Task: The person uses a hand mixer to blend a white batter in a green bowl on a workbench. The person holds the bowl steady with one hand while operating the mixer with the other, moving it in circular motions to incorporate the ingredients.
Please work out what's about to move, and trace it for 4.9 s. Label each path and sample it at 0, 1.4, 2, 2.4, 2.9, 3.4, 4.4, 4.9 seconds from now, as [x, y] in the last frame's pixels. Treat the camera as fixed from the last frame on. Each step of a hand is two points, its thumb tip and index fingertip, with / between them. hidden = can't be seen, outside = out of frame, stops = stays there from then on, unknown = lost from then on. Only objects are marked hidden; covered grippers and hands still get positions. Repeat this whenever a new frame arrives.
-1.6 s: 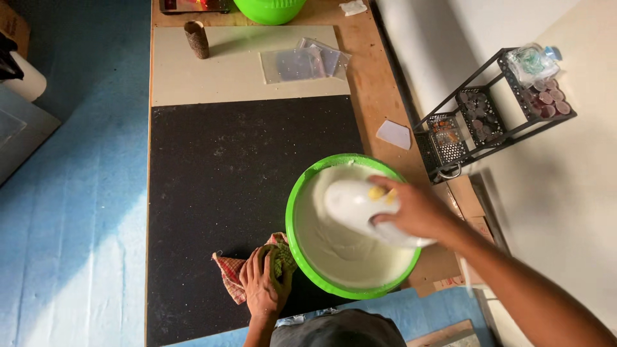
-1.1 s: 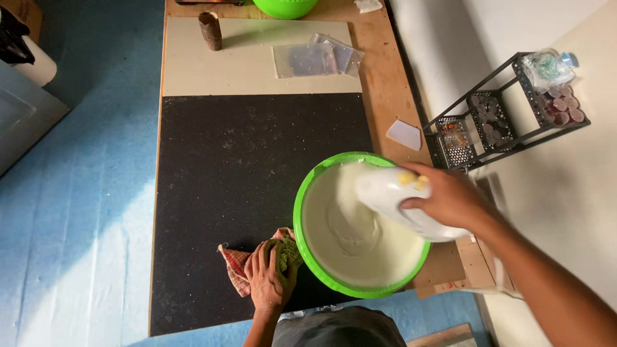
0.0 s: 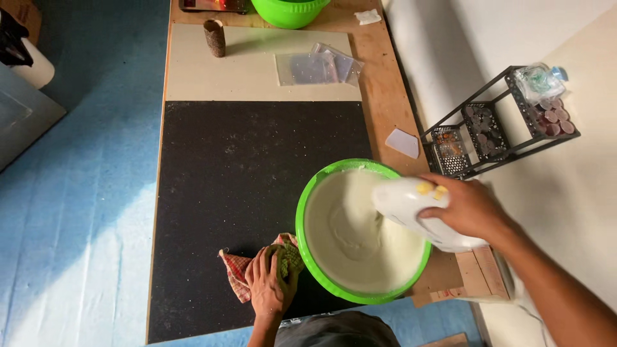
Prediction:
white electric hand mixer: [420, 210] [373, 243] [368, 238] [411, 202] [439, 221] [439, 246] [391, 256] [373, 230]
left hand: [295, 269]/[280, 250] [323, 257]/[301, 261] [297, 260]/[286, 261] [289, 268]/[276, 253] [287, 271]/[275, 256] stops
right hand: [419, 216]/[417, 178] [379, 257]/[375, 208] [374, 255]/[363, 206] [405, 206]/[409, 167] [436, 226]/[437, 187] [440, 256]/[433, 211] [407, 276]/[390, 223] [377, 246]/[371, 198]

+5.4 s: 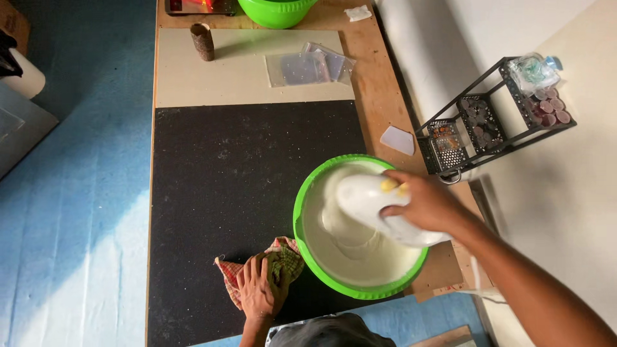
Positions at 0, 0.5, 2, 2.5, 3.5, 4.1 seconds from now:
white electric hand mixer: [384, 206] [402, 203] [422, 253] [386, 256] [382, 228] [391, 254]
right hand: [382, 215]/[384, 173] [399, 212]/[401, 169] [429, 266]/[417, 219] [402, 276]/[384, 223] [386, 242]/[380, 197] [400, 271]/[387, 220]

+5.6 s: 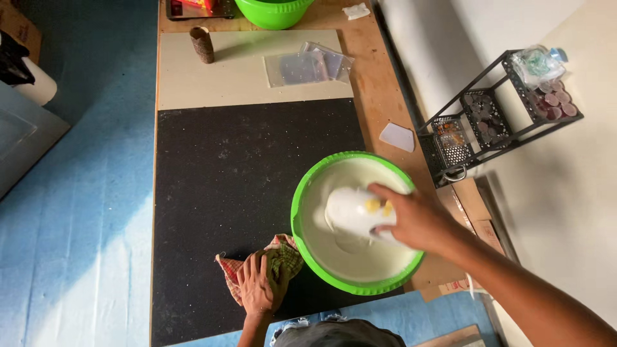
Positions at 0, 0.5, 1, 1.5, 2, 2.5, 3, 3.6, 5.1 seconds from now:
white electric hand mixer: [368, 215] [372, 206] [388, 204] [390, 201] [401, 198] [410, 201] [411, 207] [381, 202] [376, 215]
right hand: [375, 234]/[367, 187] [374, 222]/[372, 180] [387, 216]/[386, 175] [390, 213]/[390, 171] [399, 211]/[398, 167] [409, 209]/[406, 169] [411, 217]/[407, 175] [381, 215]/[380, 173] [382, 235]/[374, 187]

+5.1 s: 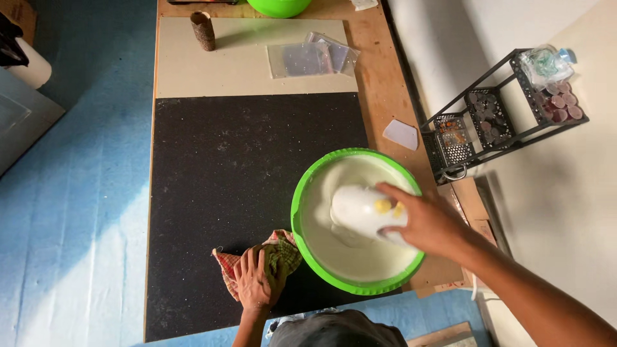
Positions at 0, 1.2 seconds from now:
white electric hand mixer: [376, 214] [425, 227]
right hand: [382, 235]/[375, 185] [424, 236]/[418, 194]

